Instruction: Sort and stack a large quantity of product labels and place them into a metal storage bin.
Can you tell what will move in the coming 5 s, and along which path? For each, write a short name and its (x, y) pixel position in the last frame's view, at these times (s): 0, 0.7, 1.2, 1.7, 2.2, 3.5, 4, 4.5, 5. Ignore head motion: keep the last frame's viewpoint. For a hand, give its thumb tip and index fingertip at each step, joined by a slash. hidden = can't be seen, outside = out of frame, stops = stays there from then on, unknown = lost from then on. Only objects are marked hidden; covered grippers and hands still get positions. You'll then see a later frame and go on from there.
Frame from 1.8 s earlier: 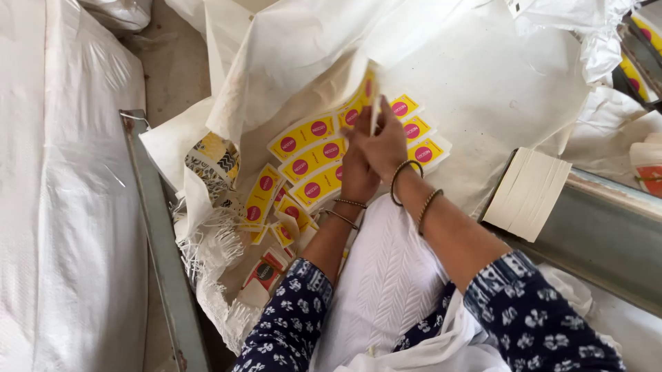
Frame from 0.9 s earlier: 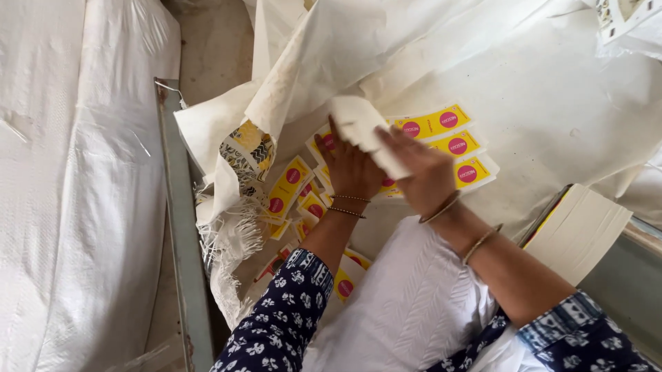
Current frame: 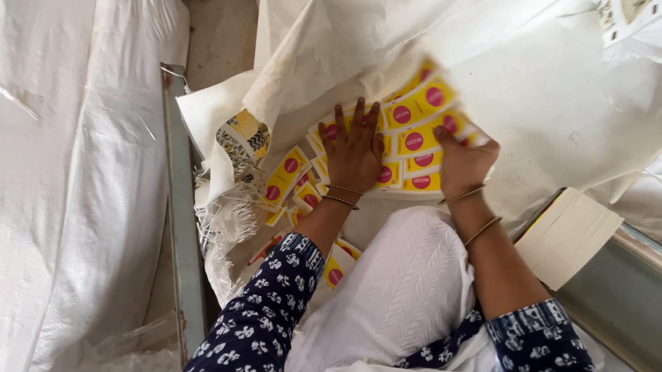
bundle of yellow labels: (426, 116) (432, 115) (430, 119) (432, 122) (445, 130) (509, 157) (518, 300) (449, 350) (414, 330)
left hand: (377, 136)/(374, 105) (374, 135)/(372, 105) (381, 126)/(378, 100) (418, 120)/(430, 84) (422, 114)/(427, 99) (421, 157)/(422, 143) (459, 305)/(465, 310) (369, 340)/(383, 309) (385, 361)/(400, 299)
right hand: (439, 128)/(460, 119) (440, 130)/(459, 117) (439, 133)/(460, 124) (438, 131)/(459, 146) (463, 140)/(468, 132) (506, 157)/(530, 119) (567, 320)/(549, 303) outside (432, 354)/(436, 339)

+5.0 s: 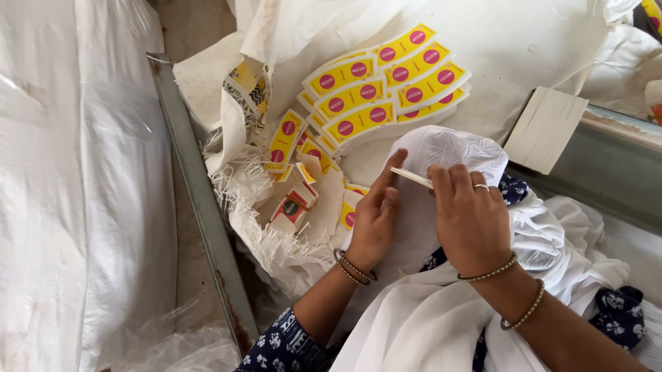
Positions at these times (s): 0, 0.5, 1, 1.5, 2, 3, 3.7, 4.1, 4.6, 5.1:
bundle of yellow labels: (416, 179) (490, 166) (566, 134) (559, 122) (558, 126) (553, 129) hidden hidden hidden hidden
bundle of yellow labels: (418, 67) (418, 67) (418, 67) (418, 67) (418, 67) (418, 67) (388, 59) (387, 52) (382, 48) (363, 37)
left hand: (397, 188)/(399, 153) (457, 133)/(473, 131) (557, 130)/(562, 114) (543, 143)/(587, 103) (528, 145)/(584, 112) (523, 144)/(556, 89) (413, 89)/(418, 46) (393, 68)/(386, 47) (350, 65)/(351, 48) (344, 78)/(327, 52)
right hand: (435, 189)/(435, 174) (507, 169)/(510, 160) (579, 130)/(582, 137) (576, 112)/(582, 99) (575, 115)/(574, 108) (551, 130)/(568, 110) (458, 72)/(454, 75) (415, 55)/(430, 49) (378, 68)/(379, 57) (376, 58)/(374, 38)

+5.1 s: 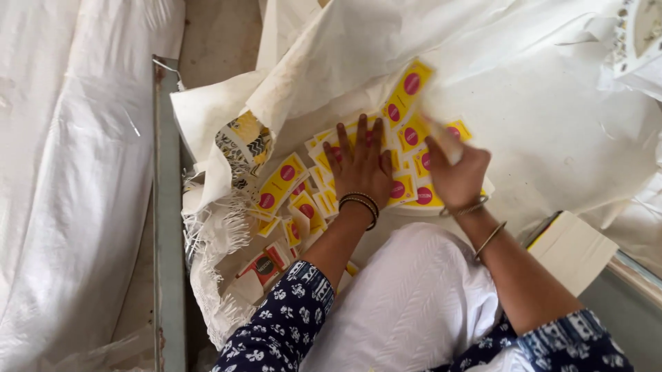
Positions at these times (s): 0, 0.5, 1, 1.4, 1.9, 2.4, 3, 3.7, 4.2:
bundle of yellow labels: (422, 116) (449, 134) (441, 145) (506, 143) (621, 278) outside outside outside (413, 347)
left hand: (387, 153)/(376, 119) (386, 158)/(373, 120) (382, 154)/(374, 120) (378, 156)/(370, 119) (480, 180)/(496, 198) (551, 366)/(546, 351) outside outside (349, 337)/(381, 287)
right hand: (431, 150)/(436, 126) (451, 144)/(467, 127) (442, 151)/(445, 130) (502, 148)/(524, 123) (648, 302)/(653, 247) outside outside outside outside/(436, 361)

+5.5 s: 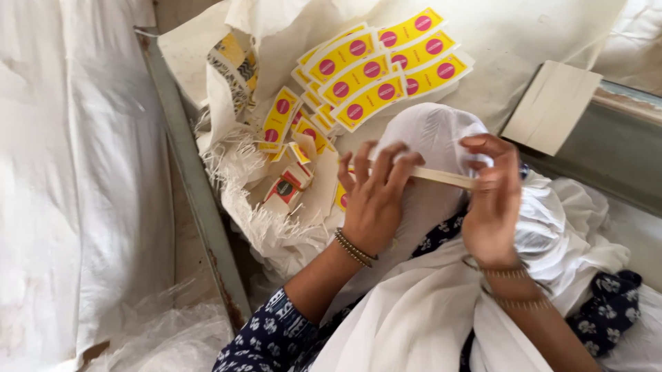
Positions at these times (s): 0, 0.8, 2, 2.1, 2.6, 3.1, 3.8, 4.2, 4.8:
bundle of yellow labels: (434, 177) (416, 166) (590, 109) (582, 113) hidden hidden hidden hidden hidden
bundle of yellow labels: (416, 41) (416, 41) (416, 41) (416, 41) (405, 58) (423, 34) (388, 40) (409, 38) (410, 43)
left hand: (404, 179)/(419, 159) (395, 163)/(398, 155) (557, 133)/(585, 93) (562, 104)/(563, 54) (389, 82)/(374, 45) (397, 87)/(373, 46) (361, 62)/(346, 31) (363, 64)/(354, 33) (397, 32)/outside
right hand: (484, 165)/(471, 144) (451, 187)/(452, 170) (593, 103)/(595, 91) (606, 97)/(618, 83) (430, 67)/(447, 76) (432, 57)/(434, 38) (394, 66)/(405, 41) (426, 49)/(434, 40) (434, 53)/(431, 50)

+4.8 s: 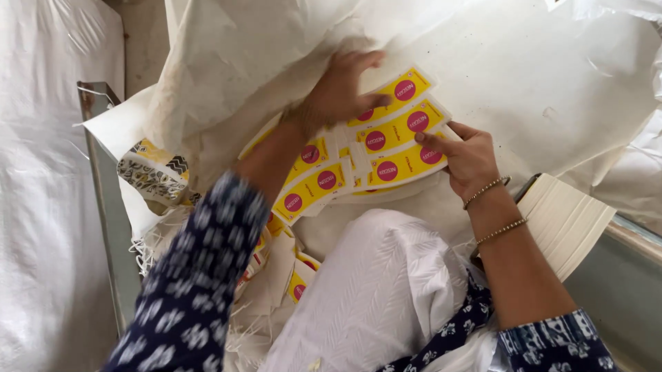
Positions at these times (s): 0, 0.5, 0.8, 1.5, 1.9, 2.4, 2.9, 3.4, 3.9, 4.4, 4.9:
bundle of yellow labels: (396, 122) (399, 120) (402, 115) (389, 96) (385, 110) (437, 118) (343, 325) (348, 337) (539, 355) (627, 247) (621, 250)
left hand: (384, 102)/(384, 57) (407, 107)/(410, 91) (402, 103)/(407, 86) (401, 91)/(407, 54) (337, 144)/(315, 109) (340, 151)/(319, 113) (276, 238)/(312, 215) (298, 335)/(303, 260) (497, 282)/(520, 245) (588, 249)/(604, 228) (566, 289)/(615, 232)
right hand: (423, 135)/(424, 125) (423, 125)/(425, 129) (436, 120)/(434, 126) (371, 116)/(383, 102) (370, 115)/(374, 98) (432, 126)/(448, 103) (383, 341)/(373, 308) (362, 333)/(388, 316) (540, 362)/(564, 339) (596, 242)/(612, 247) (622, 234)/(631, 213)

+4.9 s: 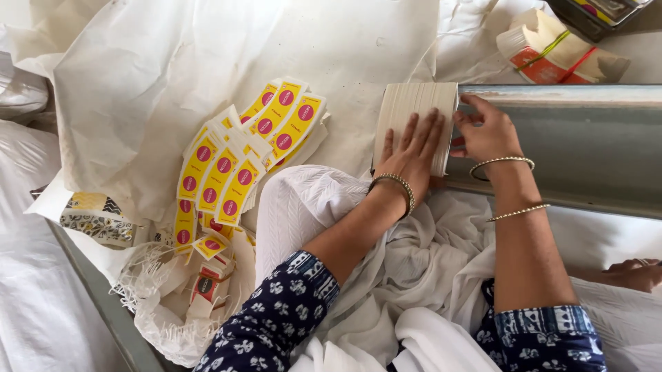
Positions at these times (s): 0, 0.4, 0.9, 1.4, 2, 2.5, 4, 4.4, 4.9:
bundle of yellow labels: (287, 118) (287, 118) (287, 118) (287, 118) (287, 118) (269, 122) (249, 123) (273, 98) (345, 228)
left hand: (440, 181)/(439, 117) (432, 182)/(440, 117) (429, 173)/(435, 114) (413, 168)/(436, 119) (255, 98)/(245, 84) (255, 114)/(251, 105) (204, 171)/(176, 153) (205, 174)/(179, 154) (304, 218)/(328, 209)
right hand: (455, 116)/(459, 97) (444, 130)/(451, 111) (437, 167)/(448, 115) (433, 172)/(457, 95) (393, 127)/(403, 85) (280, 135)/(295, 112) (237, 125)/(242, 110) (249, 98)/(259, 64) (363, 221)/(374, 215)

